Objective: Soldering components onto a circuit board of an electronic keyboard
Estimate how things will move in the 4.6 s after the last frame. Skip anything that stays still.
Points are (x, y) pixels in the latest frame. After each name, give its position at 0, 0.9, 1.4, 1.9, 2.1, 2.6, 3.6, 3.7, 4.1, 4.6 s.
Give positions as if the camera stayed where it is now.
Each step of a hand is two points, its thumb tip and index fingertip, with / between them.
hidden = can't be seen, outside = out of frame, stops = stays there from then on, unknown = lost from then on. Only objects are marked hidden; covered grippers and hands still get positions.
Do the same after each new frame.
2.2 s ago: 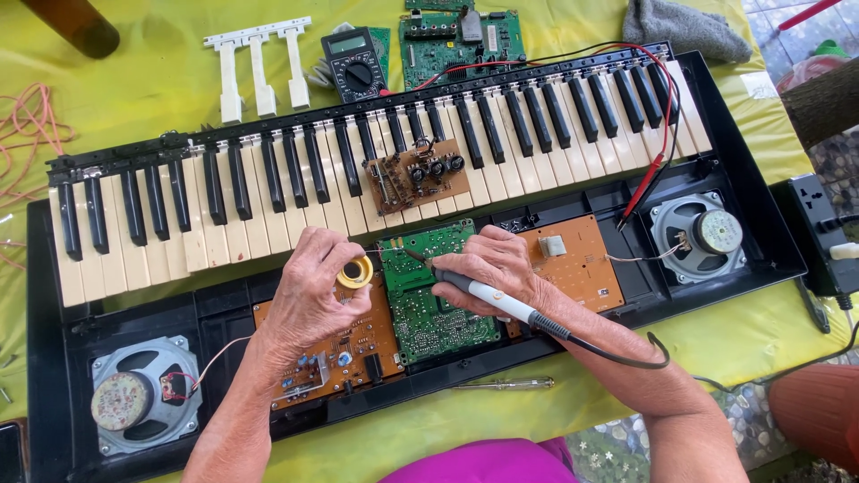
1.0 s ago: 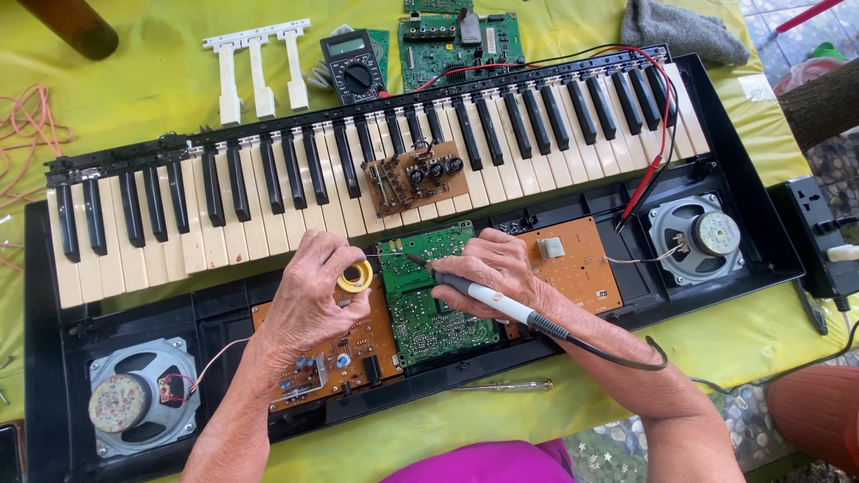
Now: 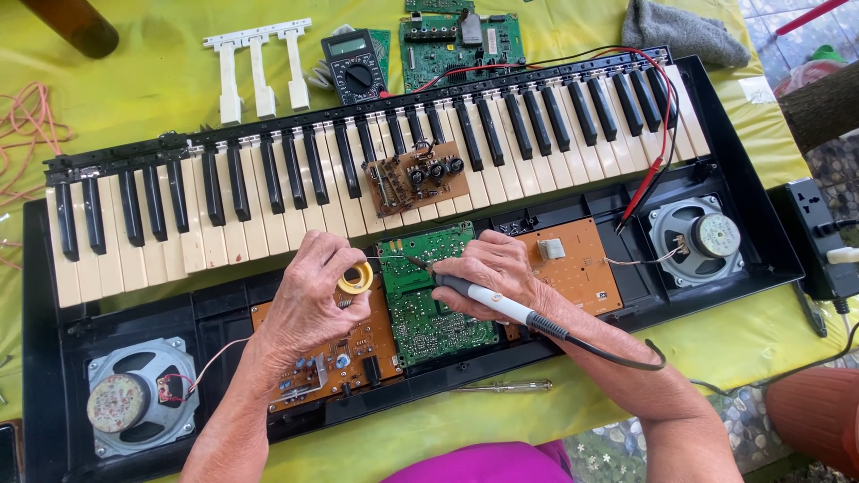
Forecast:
white and grey soldering iron: (482, 294) (481, 294) (490, 290) (488, 291) (486, 292) (490, 290) (492, 287) (490, 287) (495, 287) (510, 283)
yellow solder wire spool: (354, 276) (355, 278) (357, 278) (361, 278) (360, 278) (360, 276) (366, 279) (367, 279) (367, 280) (374, 275)
left hand: (359, 286)/(363, 263) (361, 287)/(364, 265) (363, 285)/(367, 264) (366, 288)/(370, 264) (367, 286)/(371, 265) (364, 285)/(369, 264) (370, 288)/(376, 265) (370, 288)/(376, 265) (371, 288)/(376, 265) (378, 283)/(383, 262)
right hand: (435, 288)/(431, 267) (436, 287)/(432, 268) (444, 283)/(440, 264) (442, 284)/(438, 267) (441, 284)/(436, 267) (445, 280)/(440, 263) (445, 279)/(442, 263) (444, 279)/(443, 265) (449, 279)/(446, 262) (465, 273)/(460, 256)

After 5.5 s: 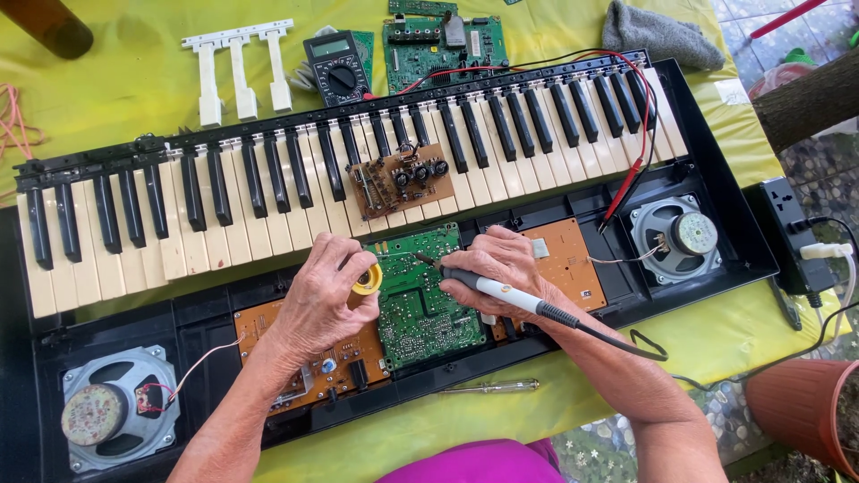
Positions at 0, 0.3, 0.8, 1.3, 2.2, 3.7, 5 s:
white and grey soldering iron: (490, 287) (491, 286) (491, 285) (504, 273) (496, 276) (503, 271) (504, 274)
yellow solder wire spool: (365, 278) (365, 279) (366, 279) (376, 265) (376, 269) (378, 266) (386, 269)
left hand: (365, 286)/(374, 263) (367, 286)/(374, 264) (368, 286)/(375, 265) (374, 275)/(382, 251) (374, 280)/(381, 254) (381, 276)/(384, 250) (387, 280)/(393, 255)
right hand: (442, 279)/(440, 261) (445, 280)/(441, 260) (445, 276)/(443, 259) (455, 263)/(452, 246) (449, 268)/(447, 250) (456, 260)/(454, 241) (457, 261)/(455, 248)

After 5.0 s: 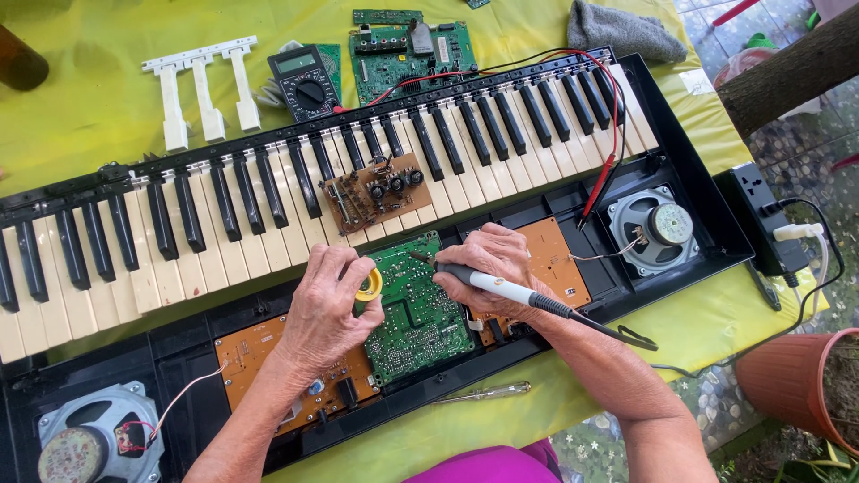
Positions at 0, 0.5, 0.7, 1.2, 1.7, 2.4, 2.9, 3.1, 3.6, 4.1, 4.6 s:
yellow solder wire spool: (366, 284) (367, 287) (367, 288) (365, 289) (359, 294) (358, 293) (351, 293) stops
left hand: (369, 295)/(372, 270) (369, 296)/(370, 270) (368, 297)/(369, 271) (367, 298)/(368, 273) (361, 304)/(365, 280) (360, 303)/(363, 279) (354, 302)/(357, 277) stops
right hand: (435, 272)/(433, 259) (435, 273)/(432, 260) (434, 274)/(432, 259) (433, 275)/(431, 260) (433, 280)/(432, 266) (432, 283)/(429, 270) (427, 287)/(425, 271) stops

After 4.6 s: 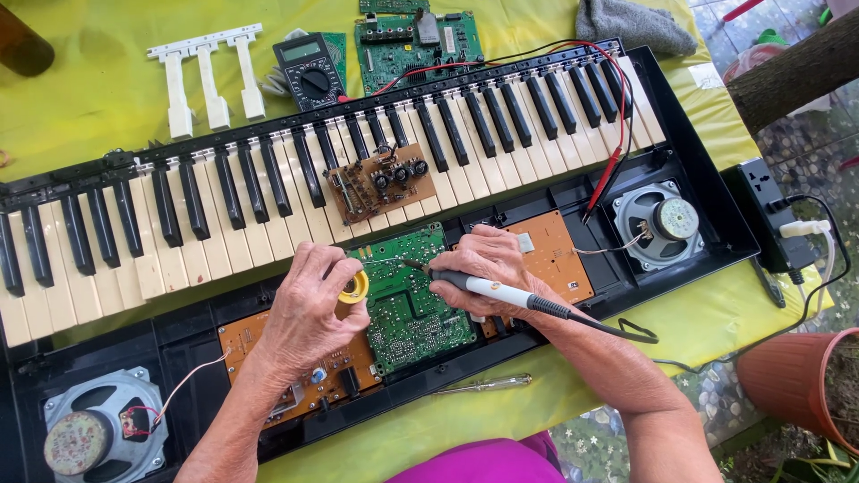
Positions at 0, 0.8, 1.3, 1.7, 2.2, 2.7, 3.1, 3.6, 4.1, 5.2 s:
white and grey soldering iron: (481, 286) (474, 288) (471, 290) (473, 290) (484, 283) (502, 303) (519, 275) (541, 271) (521, 259) (511, 264)
yellow solder wire spool: (352, 286) (342, 286) (340, 288) (342, 289) (348, 289) (356, 314) (368, 326) (400, 295) (409, 284) (410, 286)
left hand: (354, 296)/(358, 271) (343, 298)/(350, 274) (340, 300)/(349, 273) (342, 300)/(351, 273) (348, 297)/(356, 275) (360, 323)/(358, 295) (377, 330)/(368, 306) (411, 303)/(403, 286) (423, 295)/(409, 289) (426, 296)/(411, 289)
right hand: (430, 280)/(428, 266) (425, 285)/(423, 268) (422, 289)/(420, 271) (422, 289)/(421, 271) (430, 284)/(429, 265) (455, 319)/(442, 282) (464, 283)/(469, 252) (487, 262)/(493, 241) (470, 253)/(475, 238) (469, 256)/(472, 248)

